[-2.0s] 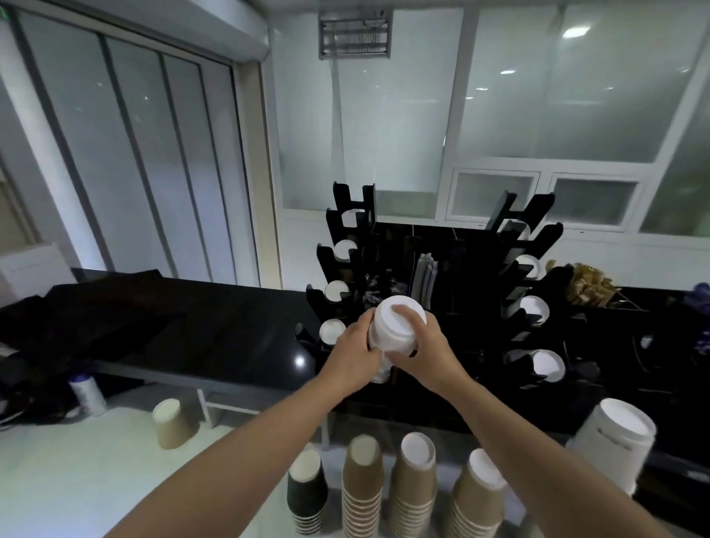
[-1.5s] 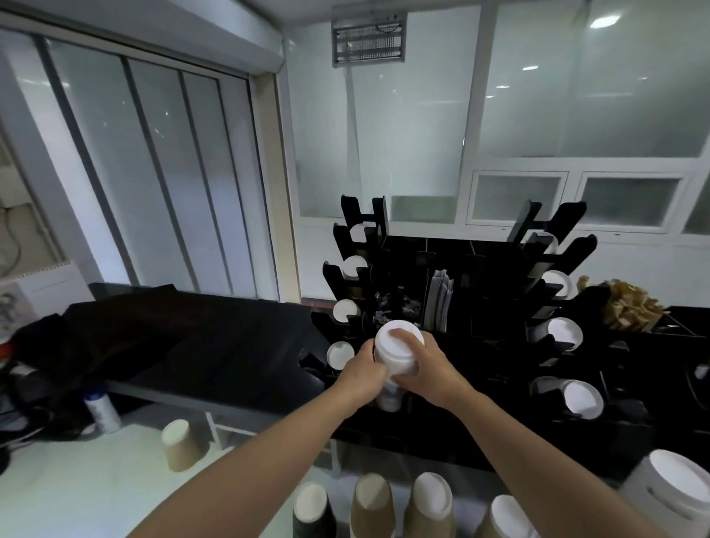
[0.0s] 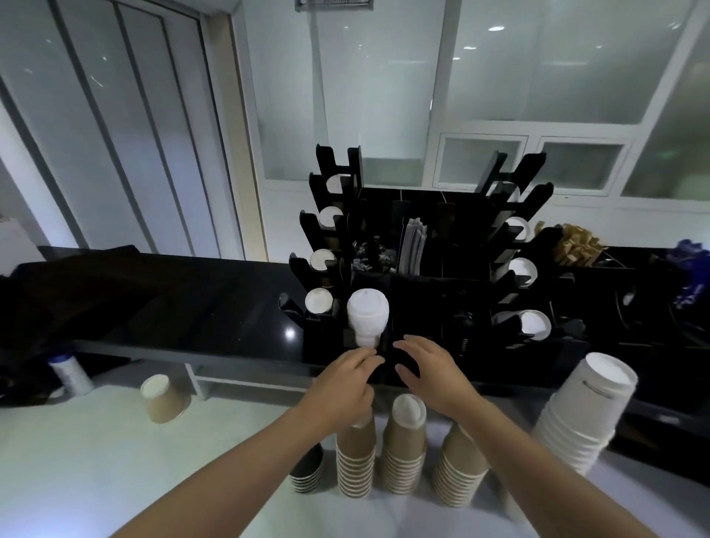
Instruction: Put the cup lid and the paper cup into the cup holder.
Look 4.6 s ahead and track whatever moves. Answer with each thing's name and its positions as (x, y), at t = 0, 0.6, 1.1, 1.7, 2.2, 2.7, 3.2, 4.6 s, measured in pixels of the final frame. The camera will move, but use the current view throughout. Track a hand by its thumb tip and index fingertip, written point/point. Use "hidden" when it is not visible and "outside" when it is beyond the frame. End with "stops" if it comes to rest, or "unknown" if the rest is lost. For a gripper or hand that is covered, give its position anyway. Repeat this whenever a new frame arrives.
stack of white paper cups: (589, 404) (589, 404) (589, 404) (591, 406) (595, 407) (594, 408) (619, 368) (613, 271)
left hand: (367, 377)/(381, 347) (474, 443)/(485, 424) (555, 474)/(523, 423) (606, 481)/(570, 426) (603, 480)/(564, 422) (597, 483)/(563, 425) (599, 484)/(564, 412) (543, 338)/(528, 304)
right hand: (397, 365)/(395, 338) (514, 442)/(508, 427) (574, 479)/(600, 439) (566, 462)/(591, 411) (573, 464)/(598, 410) (575, 463)/(600, 409) (587, 426)/(623, 377) (600, 274)/(642, 237)

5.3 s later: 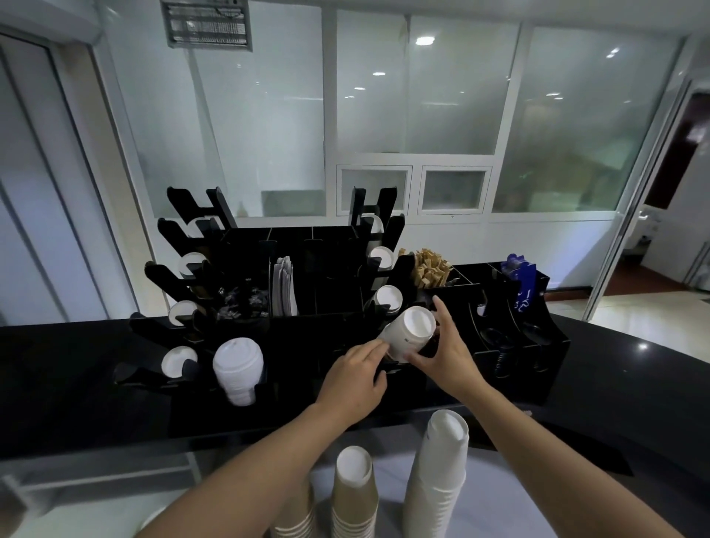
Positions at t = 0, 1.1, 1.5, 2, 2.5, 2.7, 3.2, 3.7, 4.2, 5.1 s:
stack of white paper cups: (443, 453) (440, 450) (441, 452) (449, 454) (469, 417) (472, 399) (451, 306) (408, 266) (394, 288) (392, 295)
left hand: (384, 368)/(385, 336) (411, 482)/(404, 447) (427, 527)/(417, 488) (465, 515)/(435, 467) (470, 527)/(444, 477) (469, 526)/(437, 455) (435, 402)/(429, 374) (384, 320)/(381, 297) (373, 324)/(377, 295) (405, 370)/(408, 336)
right hand: (405, 355)/(431, 301) (431, 466)/(457, 413) (423, 483)/(441, 440) (436, 484)/(447, 438) (455, 447)/(461, 408) (457, 429)/(463, 391) (432, 333)/(450, 296) (395, 289)/(421, 255) (388, 290)/(415, 248) (434, 344)/(434, 331)

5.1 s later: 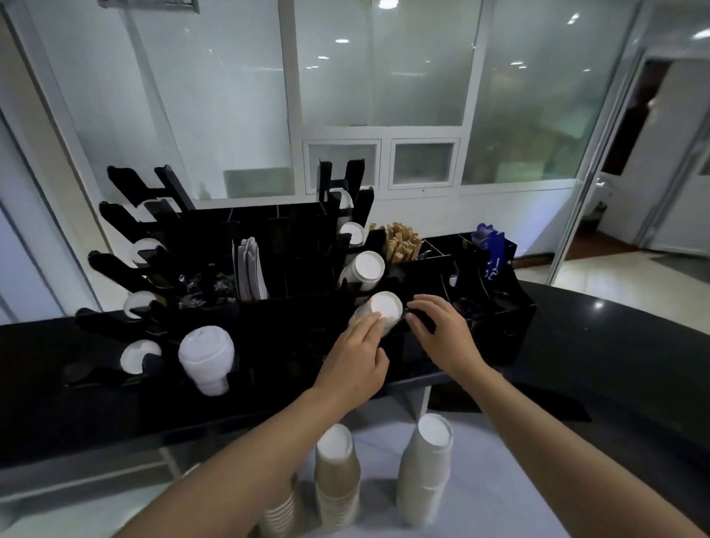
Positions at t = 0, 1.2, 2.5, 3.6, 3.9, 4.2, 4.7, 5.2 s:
stack of white paper cups: (427, 453) (436, 443) (461, 413) (467, 363) (435, 332) (402, 294) (417, 186) (366, 196)
left hand: (381, 347)/(382, 312) (398, 501)/(398, 484) (452, 491)/(427, 440) (450, 443)/(415, 398) (423, 391)/(396, 343) (386, 352)/(369, 304) (351, 257)/(341, 231) (339, 259)/(339, 228)
right hand: (409, 318)/(409, 305) (417, 459)/(438, 428) (456, 423)/(456, 409) (458, 370)/(460, 354) (426, 341)/(430, 319) (391, 304)/(402, 280) (401, 197)/(422, 177) (357, 217)/(374, 183)

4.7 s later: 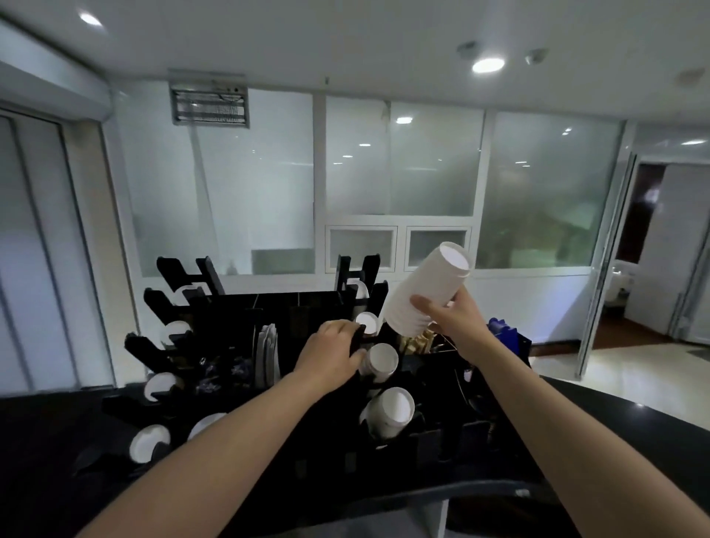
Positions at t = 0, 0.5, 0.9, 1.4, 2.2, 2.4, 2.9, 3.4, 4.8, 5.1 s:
stack of white paper cups: (426, 289) (377, 293) (377, 310) (372, 312) stops
stack of white paper cups: outside outside outside outside outside outside outside (470, 482) (369, 241) (364, 255)
left hand: (364, 349)/(356, 322) (352, 348)/(354, 318) (350, 348)/(353, 318) (351, 352)/(352, 319) outside outside outside (429, 502)/(435, 462) (357, 345)/(356, 323) (354, 348)/(356, 324)
right hand: (411, 298)/(431, 278) (371, 310)/(388, 278) (372, 309)/(378, 283) (375, 315)/(375, 304) outside/(447, 527) outside outside (461, 473)/(463, 427) (363, 240)/(368, 217) (357, 256)/(360, 234)

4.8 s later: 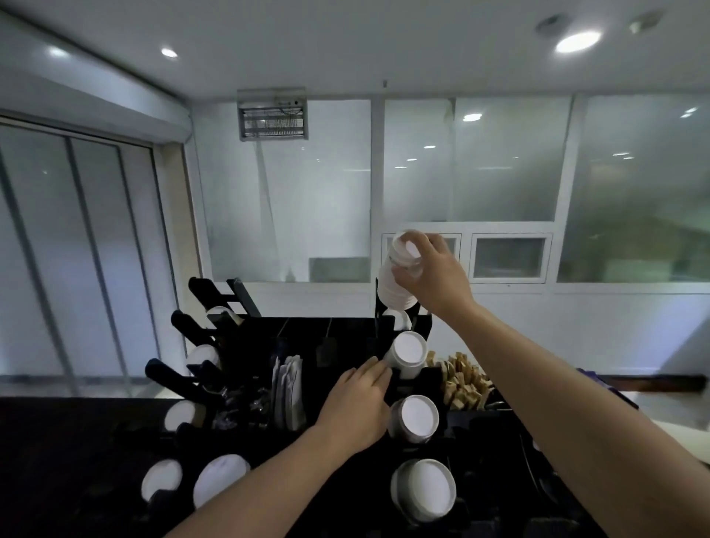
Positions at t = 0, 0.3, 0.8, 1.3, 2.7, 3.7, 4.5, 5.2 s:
stack of white paper cups: (401, 272) (397, 286) (396, 300) (392, 300) (401, 305) stops
left hand: (382, 401)/(388, 366) (379, 403)/(387, 368) (382, 405)/(388, 366) (381, 405)/(387, 366) (385, 409)/(388, 369) (382, 411)/(388, 364) outside/(308, 532) outside
right hand: (395, 269)/(403, 240) (390, 286)/(395, 259) (391, 311)/(394, 287) (404, 316)/(390, 294) (399, 310)/(404, 283) (405, 315)/(403, 301) (362, 497)/(362, 472) outside

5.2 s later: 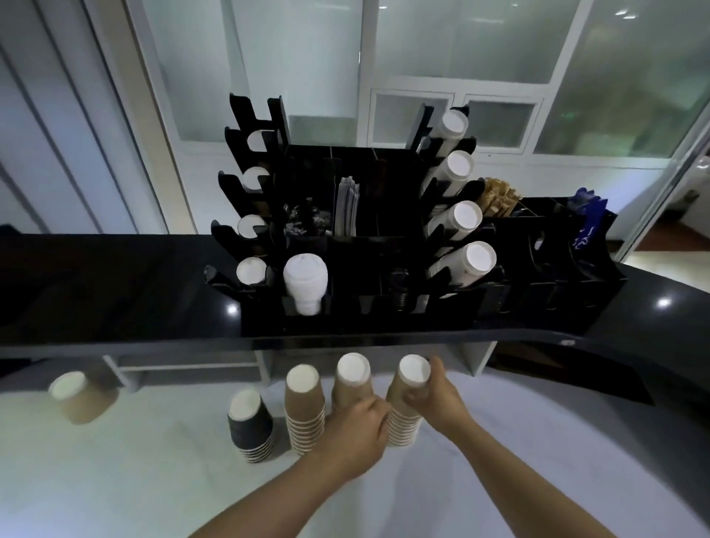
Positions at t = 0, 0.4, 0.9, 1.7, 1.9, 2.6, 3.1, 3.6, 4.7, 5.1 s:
stack of brown paper cups: (407, 399) (412, 401) (428, 340) (313, 113) (250, 63) (196, 49) (215, 61) (231, 91) (220, 92) (218, 93)
left hand: (386, 419)/(388, 416) (385, 432)/(391, 423) (425, 374)/(393, 319) (318, 166)/(290, 106) (248, 135)/(236, 87) (210, 154)/(226, 127) (219, 170)/(231, 126) (215, 163)/(232, 123) (218, 163)/(230, 137) (257, 253)/(265, 234)
right hand: (402, 395)/(420, 364) (398, 406)/(417, 371) (408, 344)/(432, 300) (299, 137)/(329, 73) (243, 87)/(280, 17) (206, 67)/(238, 25) (217, 75)/(247, 39) (235, 123)/(254, 84) (238, 120)/(250, 72) (287, 245)/(294, 210)

